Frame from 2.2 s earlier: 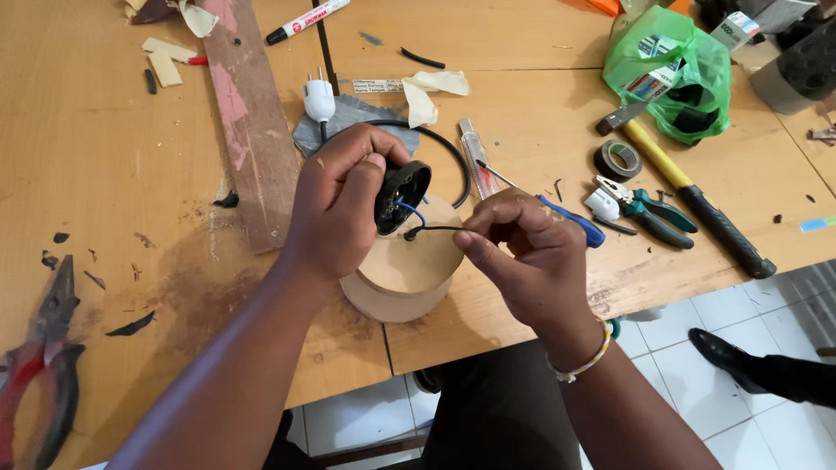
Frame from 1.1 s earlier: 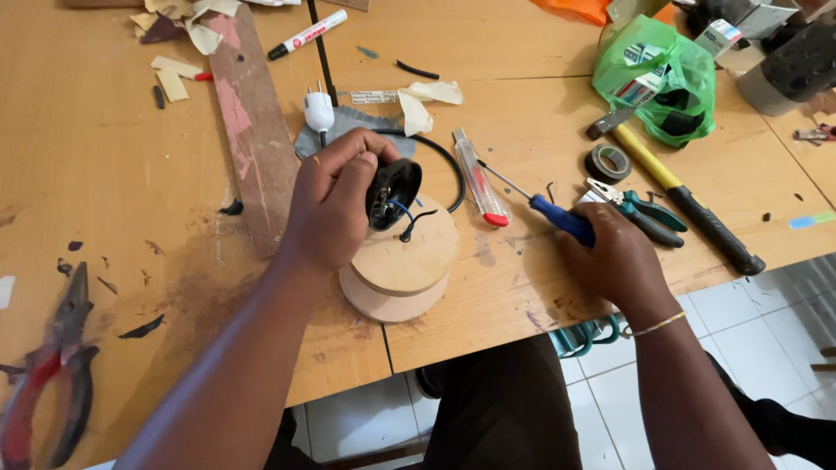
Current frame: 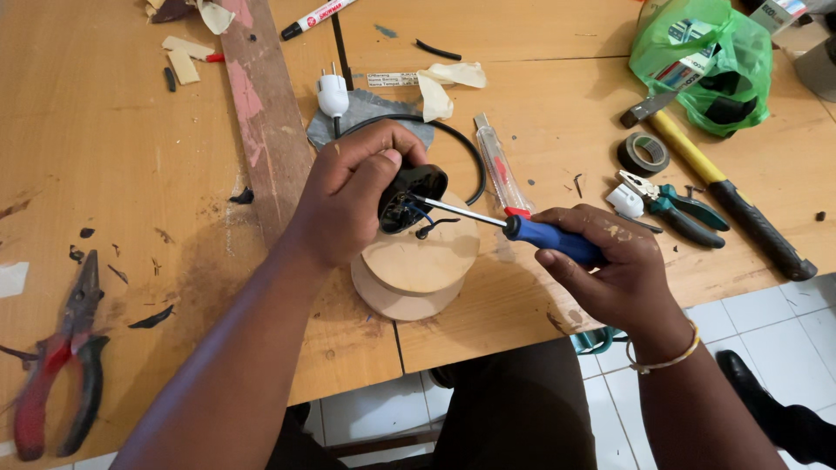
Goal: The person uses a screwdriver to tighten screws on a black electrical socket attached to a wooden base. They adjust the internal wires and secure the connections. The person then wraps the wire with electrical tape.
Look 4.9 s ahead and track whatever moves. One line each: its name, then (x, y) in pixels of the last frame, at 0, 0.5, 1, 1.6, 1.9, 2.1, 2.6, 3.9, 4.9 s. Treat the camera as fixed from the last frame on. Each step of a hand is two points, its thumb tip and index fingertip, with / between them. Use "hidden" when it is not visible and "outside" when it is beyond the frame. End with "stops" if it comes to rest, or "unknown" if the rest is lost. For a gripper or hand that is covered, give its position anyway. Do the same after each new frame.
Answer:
black round lamp socket: (411, 198) (406, 197) (417, 205) (419, 204) (412, 199) (416, 200) (412, 198) (413, 196) (417, 178)
blue-handled screwdriver: (516, 227) (515, 227) (517, 244) (525, 230) (524, 225) (527, 225) (524, 228) (593, 201) (589, 207)
clear utility knife with red end: (500, 167) (500, 167) (500, 167) (500, 167) (500, 167) (500, 167) (500, 167) (500, 167) (508, 148)
left hand: (402, 158)/(432, 173) (398, 156)/(430, 170) (402, 160)/(425, 186) (403, 157)/(427, 183) (395, 152)/(419, 181) (398, 155)/(419, 183) (396, 154)/(416, 180) (398, 154)/(421, 168) (447, 228)/(429, 198)
right hand: (536, 245)/(535, 217) (535, 244)/(539, 214) (531, 273)/(537, 246) (539, 243)/(551, 221) (530, 247)/(548, 220) (530, 233)/(559, 217) (525, 253)/(548, 214) (597, 219)/(604, 193) (490, 163)/(506, 172)

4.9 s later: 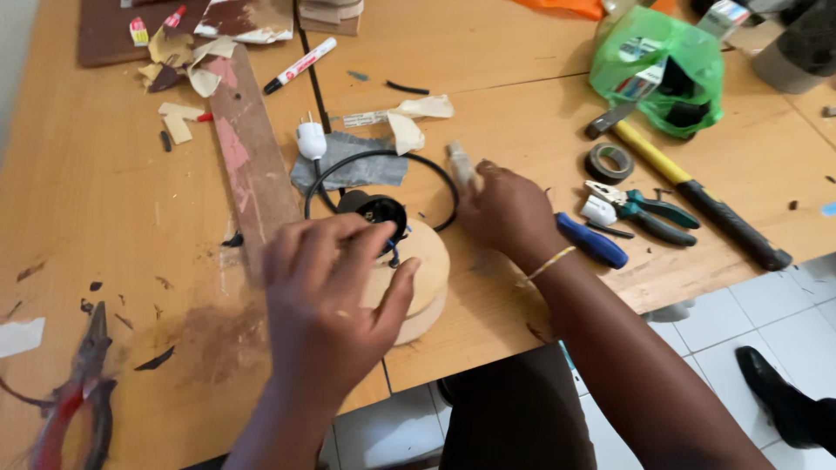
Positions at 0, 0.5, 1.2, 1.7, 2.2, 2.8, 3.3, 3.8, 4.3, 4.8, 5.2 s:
clear utility knife with red end: (466, 174) (454, 202) (414, 232) stops
thin black wire end: (396, 252) hidden hidden (412, 232) stops
left hand: (406, 254)/(387, 228) (400, 243)/(406, 233) (397, 246)/(406, 239) (412, 264)/(413, 235) (415, 260)/(413, 243) (416, 260)/(413, 255) (416, 260)/(413, 252) (415, 259)/(412, 252) (415, 258)/(412, 246) (417, 258)/(413, 236) (415, 256)/(414, 238)
right hand: (462, 186)/(480, 191) (484, 244)/(461, 203) (454, 266)/(432, 221) (457, 261)/(433, 219) (455, 264)/(436, 218) stops

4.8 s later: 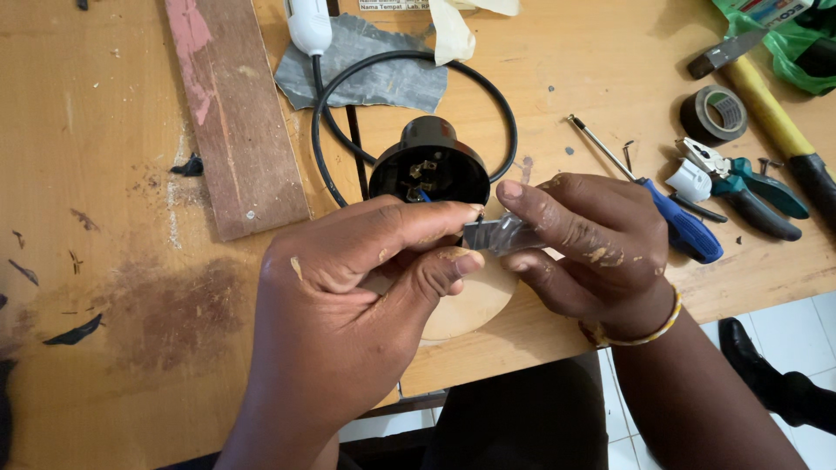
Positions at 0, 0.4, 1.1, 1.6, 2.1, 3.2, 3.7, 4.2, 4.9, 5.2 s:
clear utility knife with red end: (515, 234) (515, 233) (519, 233) (527, 233) (662, 190) (611, 198) (531, 246) (528, 242) (528, 239) (538, 237)
thin black wire end: (478, 219) (480, 218) (484, 219) (487, 219) (485, 229) (478, 232) (478, 228) (482, 219) (483, 224) (483, 236)
left hand: (478, 255)/(475, 216) (476, 251)/(476, 220) (482, 251)/(482, 225) (490, 254)/(487, 222) (492, 255)/(480, 218) (464, 243)/(477, 238) (452, 237)/(481, 233) (464, 266)/(485, 228) (480, 263)/(482, 234) (488, 266)/(481, 256)
right hand: (513, 260)/(507, 188) (514, 258)/(508, 185) (520, 258)/(516, 187) (531, 258)/(522, 188) (589, 220)/(605, 150) (603, 237)/(575, 187) (524, 276)/(507, 191) (527, 271)/(513, 184) (525, 265)/(517, 182) (532, 264)/(528, 181)

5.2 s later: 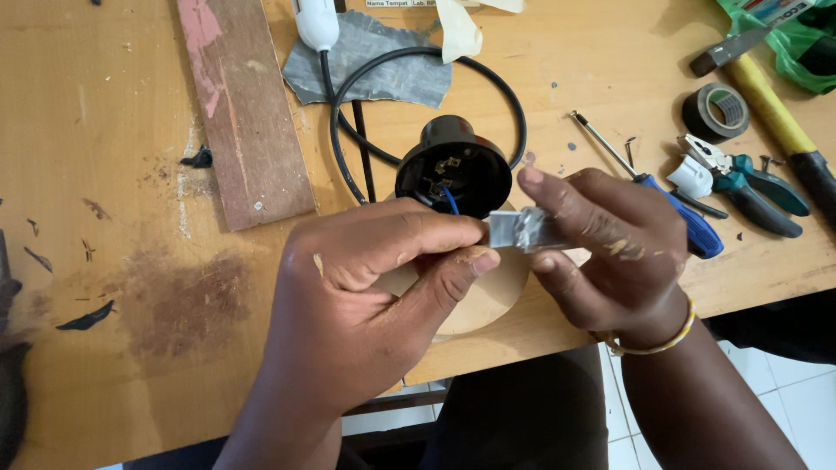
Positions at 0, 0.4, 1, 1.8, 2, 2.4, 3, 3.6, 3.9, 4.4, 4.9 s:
clear utility knife with red end: (539, 230) (639, 208) (541, 234) (535, 234) (531, 236) (532, 235) (541, 230) (558, 225) (620, 150) (582, 178) (614, 200)
thin black wire end: (486, 226) (482, 229) (485, 222) (491, 211) (491, 213) (492, 215) (495, 213) (507, 207) (496, 203) (500, 215) (502, 215)
left hand: (491, 254)/(484, 245) (483, 247)/(489, 217) (465, 236)/(485, 221) (477, 262)/(505, 227) (482, 257)/(504, 222) (485, 250)/(500, 226) (491, 247)/(497, 222) (506, 249)/(507, 204) (490, 225)/(500, 205) (488, 229)/(504, 205) (484, 228)/(514, 208)
right hand: (533, 256)/(531, 174) (558, 225)/(552, 195) (542, 262)/(529, 195) (526, 266)/(521, 192) (526, 266)/(524, 192) (525, 264)/(525, 189) (532, 261)/(532, 188) (552, 255)/(548, 183) (612, 189)/(618, 140) (553, 178)/(563, 131) (509, 210)/(513, 202)

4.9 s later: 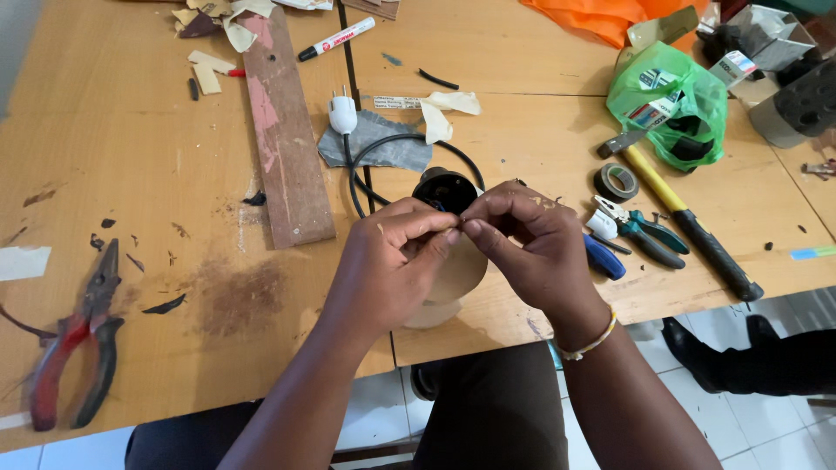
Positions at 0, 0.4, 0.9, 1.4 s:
clear utility knife with red end: (530, 223) (545, 232) (568, 245) (568, 245)
thin black wire end: (460, 225) (455, 230) (447, 238) (453, 222)
left hand: (449, 229)/(465, 218) (444, 216)/(465, 214) (439, 227)/(448, 229) (446, 231)/(455, 214)
right hand: (465, 224)/(467, 220) (460, 227)/(461, 226) stops

